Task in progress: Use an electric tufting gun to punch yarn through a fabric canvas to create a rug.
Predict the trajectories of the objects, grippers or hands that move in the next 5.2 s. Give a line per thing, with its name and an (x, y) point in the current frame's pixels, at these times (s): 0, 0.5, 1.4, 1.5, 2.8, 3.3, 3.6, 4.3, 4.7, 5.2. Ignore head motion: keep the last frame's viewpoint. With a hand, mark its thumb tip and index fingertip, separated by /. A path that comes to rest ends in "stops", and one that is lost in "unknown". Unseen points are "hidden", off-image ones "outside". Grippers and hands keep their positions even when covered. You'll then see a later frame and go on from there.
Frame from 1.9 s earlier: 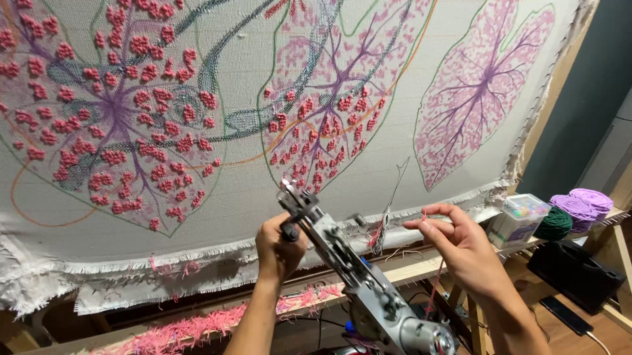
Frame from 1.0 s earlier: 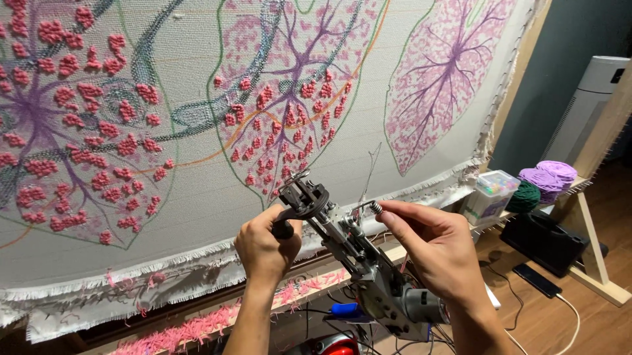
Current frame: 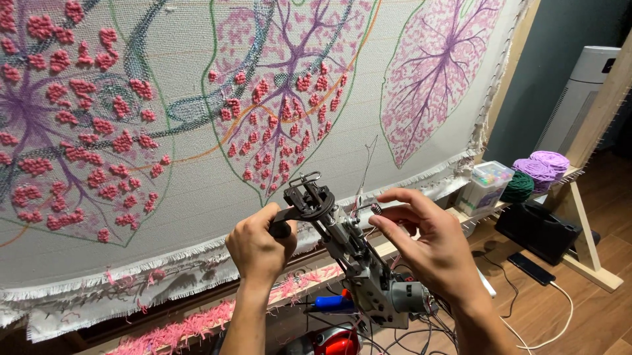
silver and blue tufting gun: (359, 268) (359, 270) (350, 270) (347, 273) (298, 316) (325, 292) (319, 285) (321, 271) (302, 297) (323, 311)
pink yarn strand: (387, 219) (383, 217) (382, 210) (390, 207) (304, 243) (304, 227) (301, 224) (301, 216) (355, 263) (314, 245)
left hand: (291, 215)/(282, 223) (290, 211)/(276, 236) (277, 217)/(280, 221) (277, 221)/(280, 224) (309, 220)/(310, 225) (273, 213)/(294, 228) (283, 213)/(297, 225) (282, 219)/(285, 226) (280, 216)/(281, 215) (287, 214)/(307, 216)
right hand: (378, 223)/(378, 199) (376, 224)/(377, 200) (392, 200)/(386, 202) (414, 187)/(406, 191) (333, 231)/(329, 211) (321, 243)/(314, 244) (319, 235)/(314, 230) (369, 299)/(354, 296) (443, 178)/(435, 185) (384, 141)/(386, 139)

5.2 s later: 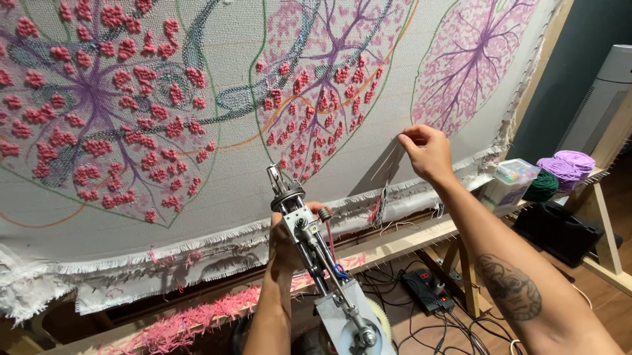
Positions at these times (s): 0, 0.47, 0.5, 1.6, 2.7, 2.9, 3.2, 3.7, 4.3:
silver and blue tufting gun: (338, 301) (332, 313) (332, 313) (356, 331) (347, 332) (346, 335) (347, 330) (321, 332) (327, 328)
pink yarn strand: (330, 237) (332, 234) (331, 234) (362, 250) (353, 243) (351, 245) (348, 239) (323, 233) (309, 233)
wire yarn threader with tassel: (385, 187) (371, 229) (376, 235) (293, 202) (264, 208) (285, 179) (242, 219) (205, 230) (250, 202)
left hand: (305, 206)/(323, 209) (323, 226)/(334, 208) (322, 227)/(334, 208) (332, 221)/(351, 223) (327, 221)/(344, 218) (330, 227)/(345, 218) (325, 221)/(340, 213) (316, 229)/(321, 193) (287, 208)/(320, 193)
right hand: (400, 137)/(402, 135) (362, 166)/(356, 155) (359, 170)/(352, 159) (321, 196)/(308, 188) (318, 214)/(303, 202) (316, 215)/(303, 204) (318, 211)/(310, 197) (335, 206)/(328, 193) (339, 236)/(328, 218)

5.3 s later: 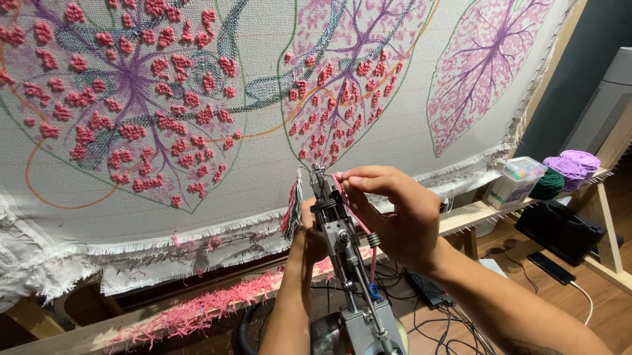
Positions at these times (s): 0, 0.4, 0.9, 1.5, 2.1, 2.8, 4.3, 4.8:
silver and blue tufting gun: (362, 308) (361, 309) (367, 310) (356, 312) (333, 315) (341, 309) (347, 286) (376, 253)
pink yarn strand: (354, 211) (354, 212) (363, 223) (352, 216) (339, 167) (327, 210) (325, 191) (328, 164)
wire yarn threader with tassel: (296, 192) (298, 192) (319, 174) (330, 170) (461, 194) (403, 251) (409, 146) (409, 146)
left hand: (339, 204)/(343, 210) (338, 207)/(341, 214) (342, 207)/(345, 218) (331, 202)/(346, 212) (324, 203)/(332, 176) (345, 208)/(347, 202) (310, 199)/(313, 197) (303, 199)/(297, 189)
right hand: (348, 193)/(355, 181) (351, 193)/(359, 182) (339, 188)/(337, 181) (339, 175)/(324, 175) (415, 165)/(413, 162) (361, 205)/(360, 210) (401, 136)/(405, 130) (364, 205)/(353, 204)

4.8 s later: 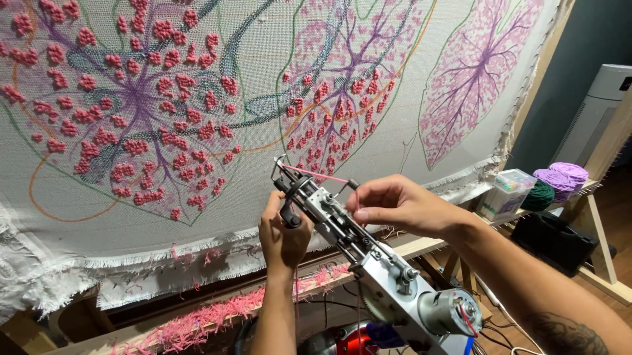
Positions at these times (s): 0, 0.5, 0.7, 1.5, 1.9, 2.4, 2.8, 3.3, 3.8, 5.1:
silver and blue tufting gun: (373, 264) (371, 247) (380, 245) (410, 225) (404, 216) (403, 214) (399, 219) (392, 212) (372, 204) (381, 211)
pink yarn strand: (326, 177) (371, 186) (338, 163) (385, 142) (406, 159) (369, 139) (363, 139) (353, 134) (385, 148) (391, 159)
left hand: (302, 212)/(295, 202) (292, 206)/(280, 196) (297, 202)/(290, 190) (334, 176)/(319, 167) (330, 177)/(312, 172) (328, 173)/(309, 173) (323, 176)/(310, 173) (317, 170)/(297, 173) (292, 172)/(275, 174) (297, 176)/(277, 175)
right hand: (361, 217)/(351, 216) (421, 220)/(414, 223) (413, 209)/(396, 199) (406, 184)/(395, 180) (421, 185)/(414, 188) (427, 169)/(406, 171) (395, 213)/(375, 203) (396, 217)/(376, 216) (461, 174)/(462, 187) (448, 190)/(447, 203)

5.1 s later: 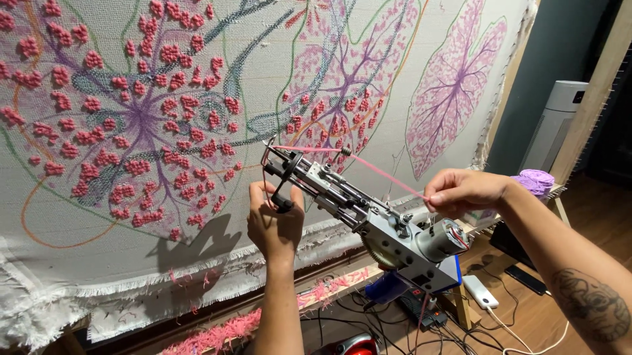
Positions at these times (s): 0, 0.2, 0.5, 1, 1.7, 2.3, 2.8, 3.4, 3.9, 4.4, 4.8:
silver and blue tufting gun: (375, 223) (374, 221) (376, 223) (375, 222) (383, 205) (403, 201) (412, 187) (457, 146) (431, 113) (434, 113) (485, 125)
pink yarn strand: (380, 173) (382, 180) (385, 181) (375, 185) (349, 161) (344, 231) (349, 235) (386, 195) (365, 195) (367, 194) (401, 181)
left hand: (292, 191)/(272, 191) (292, 192)/(271, 193) (293, 191)/(272, 193) (291, 194)/(274, 194) (318, 199)/(315, 216) (339, 199)/(331, 215) (349, 200)/(349, 215) (376, 181)/(376, 180) (343, 157)/(345, 162) (344, 164)/(346, 164) (389, 161)/(385, 169)
right hand: (435, 200)/(434, 213) (442, 211)/(442, 219) (448, 220)/(447, 228) (449, 220)/(442, 232) (462, 188)/(441, 190) (462, 260)/(441, 244) (472, 221)/(457, 222) (514, 203)/(497, 197) (486, 172)/(472, 165) (489, 179)/(475, 169) (538, 190)/(521, 180)

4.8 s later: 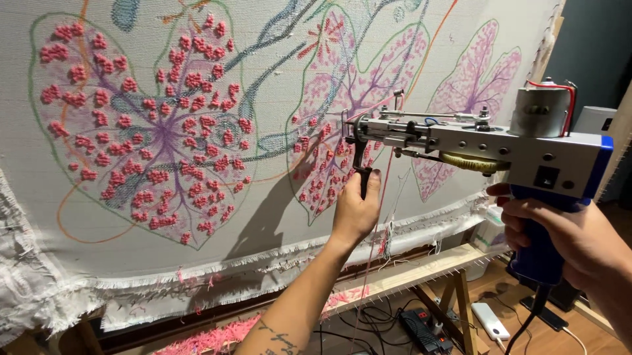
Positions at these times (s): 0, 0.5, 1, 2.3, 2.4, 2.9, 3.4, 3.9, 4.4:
silver and blue tufting gun: (462, 144) (439, 141) (399, 137) (354, 134) (358, 133) (370, 126) (402, 132) (429, 132) (428, 141)
pink yarn strand: (385, 192) (377, 199) (339, 208) (320, 208) (320, 214) (335, 265) (336, 208) (352, 204) (352, 210)
left hand: (374, 174)/(373, 181) (353, 175)/(351, 185) (323, 170)/(321, 182) (292, 155)/(294, 155) (295, 154)/(295, 154) (312, 153)/(318, 158) (342, 177)/(349, 178) (360, 178)/(362, 180) (360, 184)/(366, 184)
right hand: (509, 205)/(497, 196) (487, 203)/(472, 195) (443, 195)/(430, 185) (373, 187)/(368, 186) (374, 185)/(370, 183) (394, 181)/(387, 175) (444, 193)/(432, 187) (474, 202)/(455, 192) (475, 201)/(446, 194)

